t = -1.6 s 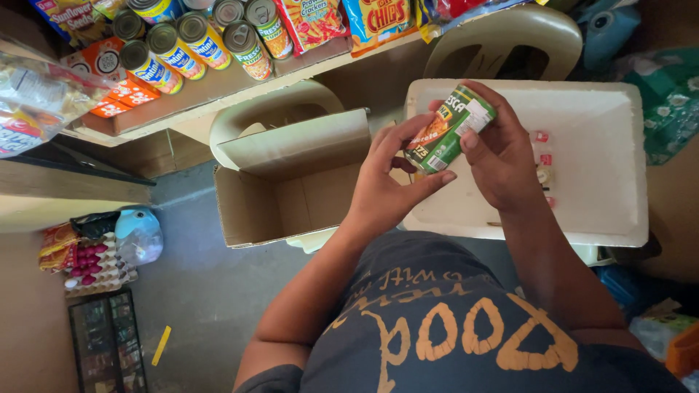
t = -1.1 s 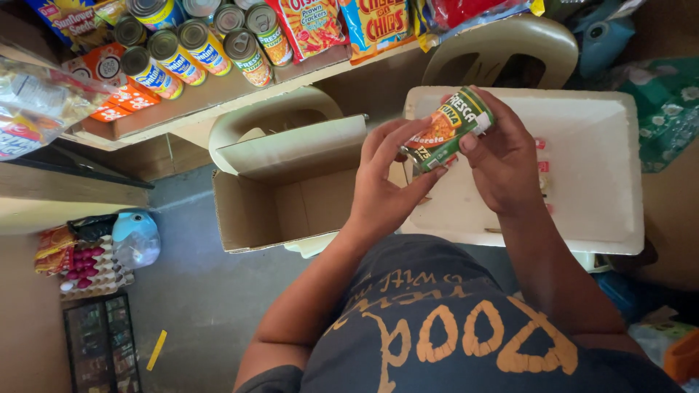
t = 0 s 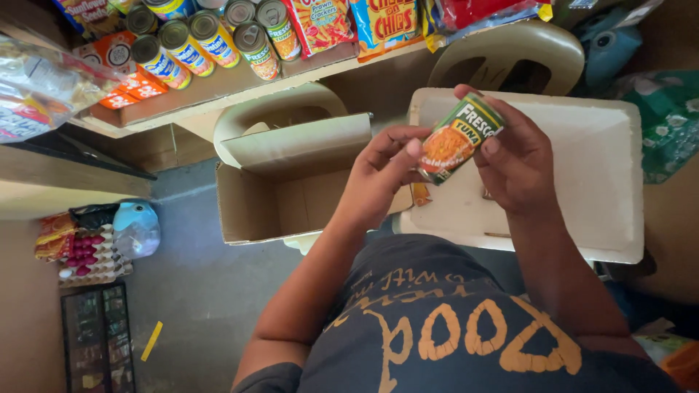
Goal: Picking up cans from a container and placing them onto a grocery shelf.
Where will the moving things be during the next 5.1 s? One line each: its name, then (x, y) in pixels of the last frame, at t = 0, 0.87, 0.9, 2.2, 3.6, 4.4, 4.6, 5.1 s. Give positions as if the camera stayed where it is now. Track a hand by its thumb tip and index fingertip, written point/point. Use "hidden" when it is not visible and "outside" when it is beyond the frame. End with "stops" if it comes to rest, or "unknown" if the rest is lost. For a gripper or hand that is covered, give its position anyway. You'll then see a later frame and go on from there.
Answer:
green Fresca tuna can: (459, 138) (405, 125) (402, 125) (274, 61) (204, 68) stops
red and yellow Lucky 7 can: hidden hidden hidden hidden (538, 162) (493, 183) (494, 175) (522, 152)
left hand: (420, 152)/(423, 130) (382, 154)/(380, 116) (378, 154)/(377, 117) (271, 68)/(233, 43) (434, 140)/(427, 113) (479, 191)/(478, 174) (472, 189)/(467, 174) (499, 152)/(503, 155)
right hand: (488, 144)/(489, 100) (410, 139)/(413, 86) (406, 140)/(408, 89) (294, 62)/(271, 28) (459, 155)/(473, 135) (489, 198)/(494, 168) (489, 190)/(490, 165) (491, 183)/(529, 130)

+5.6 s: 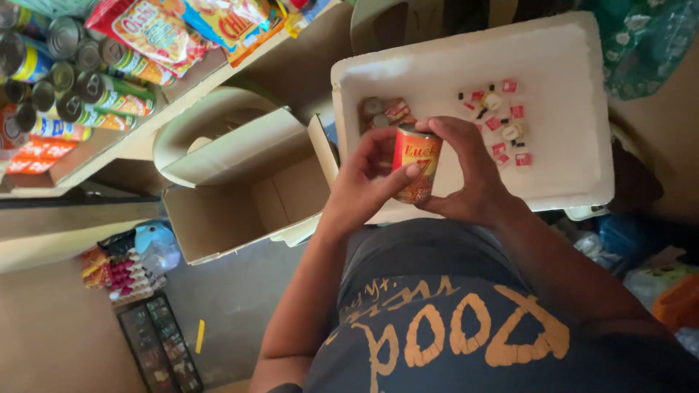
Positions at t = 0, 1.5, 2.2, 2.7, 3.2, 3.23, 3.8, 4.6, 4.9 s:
red and yellow Lucky 7 can: (416, 164) (427, 178) (402, 173) (392, 180) (385, 180) (385, 180) (397, 182) (384, 174) (388, 177)
left hand: (412, 167)/(407, 133) (427, 193)/(413, 139) (438, 194)/(383, 139) (413, 196)/(375, 148) (405, 198)/(375, 153) (405, 197)/(374, 153) (387, 191)/(375, 153) (400, 190)/(370, 143) (396, 189)/(360, 146)
right hand: (413, 198)/(433, 124) (420, 214)/(446, 127) (405, 206)/(424, 127) (400, 215)/(425, 135) (397, 214)/(414, 127) (396, 215)/(413, 128) (405, 221)/(420, 133) (395, 208)/(416, 121) (399, 208)/(420, 132)

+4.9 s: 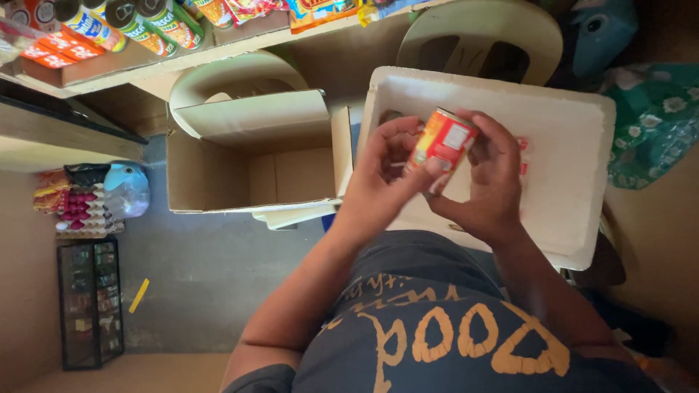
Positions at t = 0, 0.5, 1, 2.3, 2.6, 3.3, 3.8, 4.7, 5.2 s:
red and yellow Lucky 7 can: (439, 151) (428, 148) (408, 147) (200, 87) (169, 65) (178, 41) (177, 36) (159, 34) (159, 34)
left hand: (435, 170)/(414, 122) (422, 173)/(419, 136) (406, 179)/(391, 130) (214, 119)/(188, 81) (193, 87)/(152, 54) (198, 65)/(162, 38) (192, 62)/(163, 43) (278, 110)/(267, 95) (403, 160)/(405, 147)
right hand: (424, 194)/(477, 126) (419, 200)/(465, 108) (409, 178)/(435, 102) (206, 120)/(179, 46) (177, 90)/(142, 52) (182, 59)/(155, 35) (179, 57)/(155, 33) (304, 107)/(297, 86) (426, 168)/(427, 154)

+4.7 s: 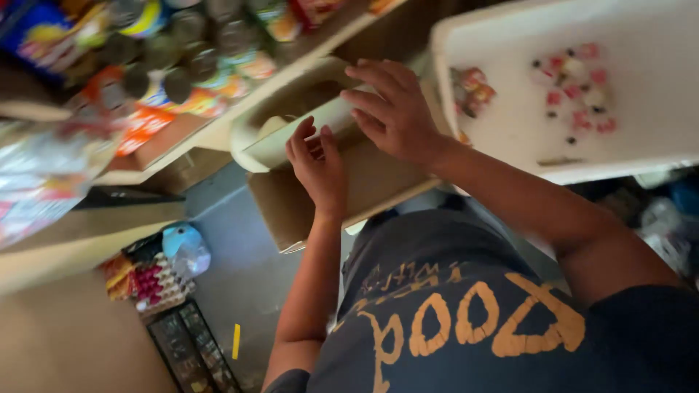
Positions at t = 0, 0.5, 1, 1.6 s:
yellow-orange can: (464, 139) (464, 139) (464, 139) (439, 129)
left hand: (325, 129)/(310, 119) (450, 133)/(449, 119) (427, 158)/(421, 139) (429, 154)/(415, 145)
right hand: (355, 114)/(345, 95) (478, 131)/(475, 117) (436, 167)/(440, 152) (431, 172)/(444, 168)

